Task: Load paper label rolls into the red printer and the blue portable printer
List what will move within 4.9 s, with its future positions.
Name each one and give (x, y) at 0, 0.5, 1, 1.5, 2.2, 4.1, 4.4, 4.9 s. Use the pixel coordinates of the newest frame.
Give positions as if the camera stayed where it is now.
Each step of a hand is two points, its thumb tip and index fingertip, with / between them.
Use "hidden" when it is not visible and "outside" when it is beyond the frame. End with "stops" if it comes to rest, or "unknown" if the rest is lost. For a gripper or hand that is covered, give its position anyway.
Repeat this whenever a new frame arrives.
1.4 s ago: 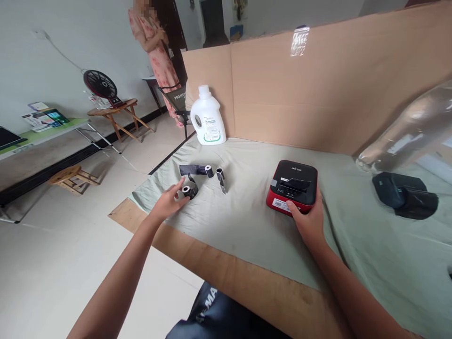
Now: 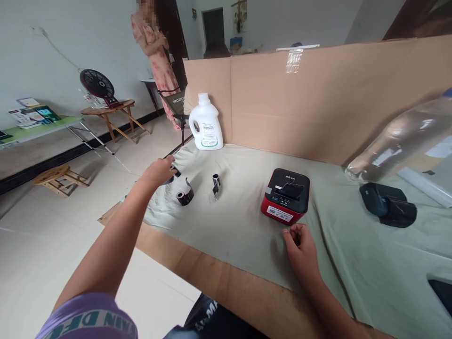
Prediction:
red and black printer: (286, 197) (286, 197) (286, 197) (286, 196) (277, 201) stops
black label roll with long wide tail: (174, 172) (171, 182) (169, 191) stops
black label roll: (216, 182) (216, 182) (203, 187) stops
left hand: (181, 171)/(178, 165) (201, 175)/(196, 169) (204, 189)/(207, 184) (263, 188)/(264, 181) (261, 198)/(263, 186) stops
right hand: (285, 228)/(290, 233) (285, 227)/(290, 232) (287, 225)/(293, 230) (285, 216)/(309, 197) (272, 218)/(298, 194) (213, 195)/(210, 189) (215, 200)/(211, 195) (204, 188)/(199, 183)

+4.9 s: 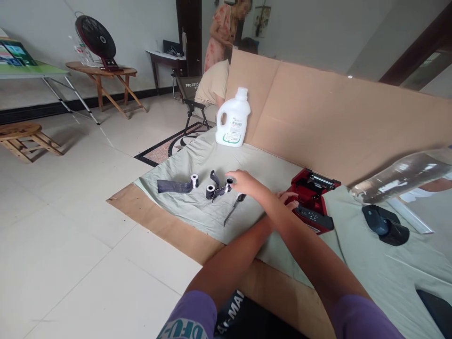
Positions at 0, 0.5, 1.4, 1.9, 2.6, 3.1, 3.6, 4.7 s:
black label roll: (229, 185) (276, 188) (307, 199) (312, 203) (318, 215) hidden hidden hidden
left hand: (296, 202)/(299, 196) (297, 201)/(300, 198) (302, 210)/(308, 199) (305, 209)/(313, 204) (306, 222)/(311, 218) (296, 205)/(298, 203) (299, 209)/(302, 196) (297, 206)/(300, 198)
right hand: (234, 185)/(227, 179) (286, 192)/(281, 182) (311, 206)/(305, 201) (314, 206)/(308, 206) (330, 203)/(327, 196) (324, 213)/(321, 194) (332, 210)/(320, 196) (325, 210)/(316, 196)

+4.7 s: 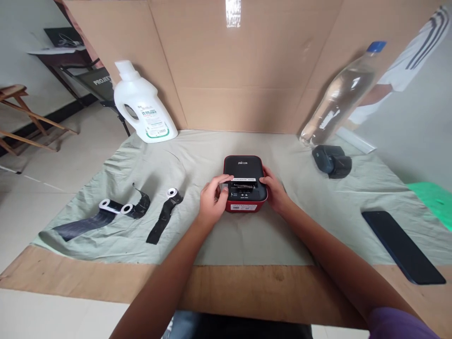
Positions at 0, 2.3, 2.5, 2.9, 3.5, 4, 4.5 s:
red and black printer: (244, 184) (155, 147) stops
dark blue portable printer: (329, 159) (331, 160) (308, 165) (251, 178) (239, 185) (243, 184) (243, 184)
left hand: (225, 186)/(229, 175) (250, 215)/(253, 198) (253, 220)/(256, 202) (251, 233)/(257, 230) (246, 234)/(242, 239) (223, 190)/(230, 178) (224, 191)/(232, 179)
right hand: (259, 177)/(254, 162) (321, 157)/(346, 149) unknown

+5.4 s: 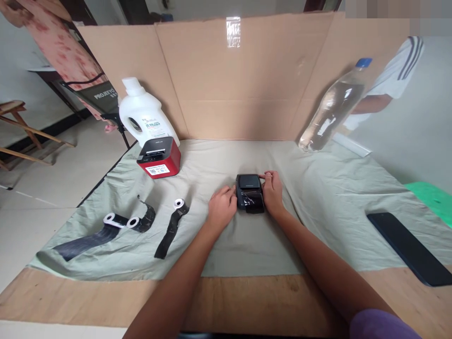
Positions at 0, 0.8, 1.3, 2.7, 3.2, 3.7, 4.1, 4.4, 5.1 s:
black label roll with narrow tail: (181, 206) (181, 206) (181, 206) (181, 206) (178, 208) (176, 209) (194, 193) (234, 178) (236, 190)
black label roll with wide tail: hidden hidden (249, 187) (140, 191) (161, 198) (166, 200) stops
left hand: (232, 193)/(237, 189) (239, 193)/(237, 184) (239, 193)/(237, 183) (241, 193)/(237, 183) (242, 192)/(236, 181) (244, 197)/(238, 183) (236, 196)/(233, 185) (243, 204)/(236, 190) (238, 197)/(225, 187)

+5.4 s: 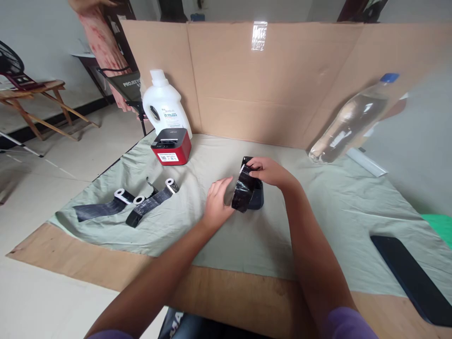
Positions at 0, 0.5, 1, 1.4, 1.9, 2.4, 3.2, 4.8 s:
dark blue portable printer: (253, 190) (253, 190) (251, 188) (251, 189) (250, 191) (250, 191) (295, 184) (343, 178)
black label roll with narrow tail: (248, 175) (249, 180) (250, 187) (250, 187) hidden hidden hidden hidden
left hand: (237, 198)/(233, 179) (244, 202)/(251, 194) (245, 199)/(251, 195) (242, 201)/(249, 199) (243, 204)/(249, 202) (242, 203)/(249, 199) (298, 200)/(290, 182) (157, 142)/(161, 146)
right hand: (250, 176)/(244, 172) (256, 178)/(247, 175) (256, 165)/(253, 164) (258, 179)/(253, 175) (251, 183)/(245, 176) (251, 183)/(251, 173) (301, 199)/(305, 176) unknown

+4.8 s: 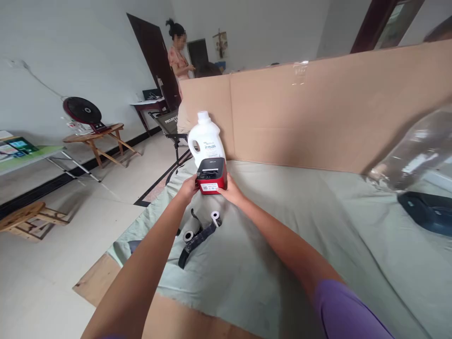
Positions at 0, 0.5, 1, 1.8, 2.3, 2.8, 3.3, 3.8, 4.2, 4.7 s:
red and black printer: (212, 176) (259, 179) (329, 236) (321, 237) (317, 239) (319, 241) (318, 240) (320, 242) (322, 246) (318, 239)

